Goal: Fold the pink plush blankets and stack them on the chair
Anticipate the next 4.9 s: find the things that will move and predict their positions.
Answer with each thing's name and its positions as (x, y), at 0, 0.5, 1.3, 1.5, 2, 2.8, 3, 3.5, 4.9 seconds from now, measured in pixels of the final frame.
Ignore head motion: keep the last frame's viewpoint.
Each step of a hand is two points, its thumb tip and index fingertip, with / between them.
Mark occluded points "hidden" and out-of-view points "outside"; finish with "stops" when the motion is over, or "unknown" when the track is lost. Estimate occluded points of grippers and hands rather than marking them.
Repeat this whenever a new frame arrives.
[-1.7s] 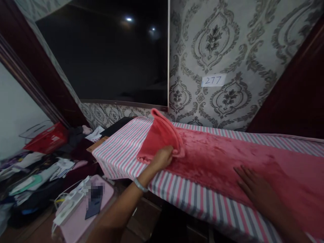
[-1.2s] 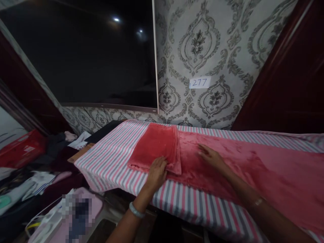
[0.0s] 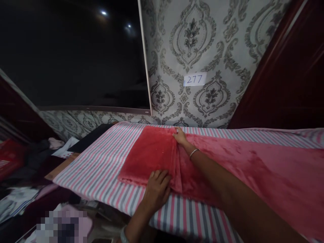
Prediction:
pink plush blanket: (220, 165) (227, 169) (223, 169) (222, 168) (219, 165) (215, 164) (219, 165) (225, 166) (233, 172)
left hand: (167, 183)/(172, 177) (174, 188)/(180, 181) (161, 174)/(156, 159) (157, 155)/(157, 148) (163, 154)/(162, 145) (160, 137)/(157, 131) (160, 137)/(158, 131) (161, 147)/(160, 139) (159, 173)/(155, 158)
right hand: (174, 133)/(174, 128) (178, 137)/(178, 129) (165, 151)/(172, 141) (166, 147)/(171, 139) (181, 137)/(179, 131) (171, 140)/(176, 133) (171, 140)/(176, 134) (167, 148)/(172, 137) (168, 179)/(171, 163)

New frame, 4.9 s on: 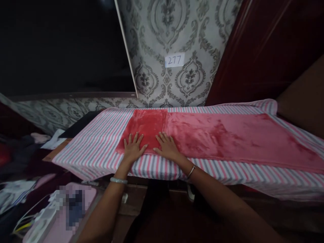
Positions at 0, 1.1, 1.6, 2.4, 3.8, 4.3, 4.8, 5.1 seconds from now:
pink plush blanket: (200, 135) (183, 126) (182, 129) (175, 131) (178, 134) (177, 133) (173, 131) (172, 130)
left hand: (146, 144)/(142, 134) (171, 142)/(171, 135) (171, 143)/(171, 137) (171, 144)/(171, 137) (193, 107)/(190, 108) (190, 108)/(189, 101) (182, 110)/(181, 104) (182, 111)/(180, 106)
right hand: (153, 147)/(156, 136) (310, 158)/outside (307, 153)/(318, 156) (223, 121)/(221, 121) (203, 150)/(196, 139) (202, 148)/(194, 138) (191, 148)/(184, 139) (186, 150)/(182, 142)

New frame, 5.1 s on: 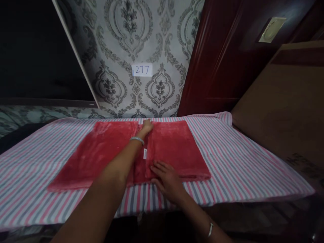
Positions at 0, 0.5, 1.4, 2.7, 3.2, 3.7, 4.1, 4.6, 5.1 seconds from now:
left hand: (154, 125)/(152, 119) (160, 131)/(157, 125) (167, 128)/(162, 123) (175, 142)/(171, 133) (173, 149)/(164, 139) (170, 154)/(164, 142) (178, 167)/(173, 153) (171, 181)/(166, 166) (172, 125)/(174, 121)
right hand: (153, 176)/(150, 166) (150, 173)/(147, 157) (174, 126)/(176, 122) (180, 139)/(179, 133) (179, 145)/(178, 137) (183, 147)/(181, 138) (183, 160)/(181, 149) (183, 158)/(180, 148) (184, 123)/(179, 119)

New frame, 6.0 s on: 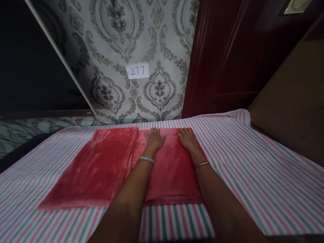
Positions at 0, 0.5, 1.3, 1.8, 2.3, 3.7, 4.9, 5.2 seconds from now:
pink plush blanket: (134, 160) (136, 158) (139, 161) (138, 164) (139, 163) (125, 176) (175, 155) (176, 157)
left hand: (165, 135)/(159, 129) (166, 139)/(162, 131) (170, 172)/(163, 156) (122, 188)/(124, 171) (58, 188)/(58, 184) (90, 185)/(86, 172) (142, 171)/(139, 162) (148, 176)/(145, 165)
right hand: (180, 134)/(180, 130) (187, 128)/(186, 120) (187, 144)/(183, 138) (184, 146)/(181, 140) (145, 165)/(146, 152) unknown

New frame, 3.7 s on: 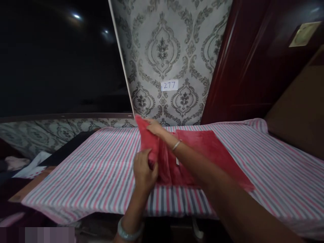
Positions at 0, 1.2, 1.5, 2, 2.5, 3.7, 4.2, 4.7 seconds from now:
pink plush blanket: (180, 155) (204, 151) (208, 151) (209, 150) (209, 149) (185, 162) (177, 164) (178, 164)
left hand: (154, 160)/(152, 150) (180, 159)/(174, 154) (188, 162)/(181, 156) (196, 167)/(185, 156) (184, 157)/(169, 146) (186, 174)/(184, 170) (171, 182)/(166, 174) (164, 180)/(161, 176)

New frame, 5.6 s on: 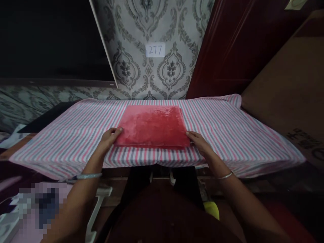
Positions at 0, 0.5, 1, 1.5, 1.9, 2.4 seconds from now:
left hand: (123, 128)/(120, 132) (122, 132)/(119, 135) (136, 115)/(133, 106) (141, 110)/(138, 107) stops
right hand: (184, 133)/(183, 136) (181, 136)/(180, 135) (164, 112)/(167, 106) (163, 110)/(167, 108) stops

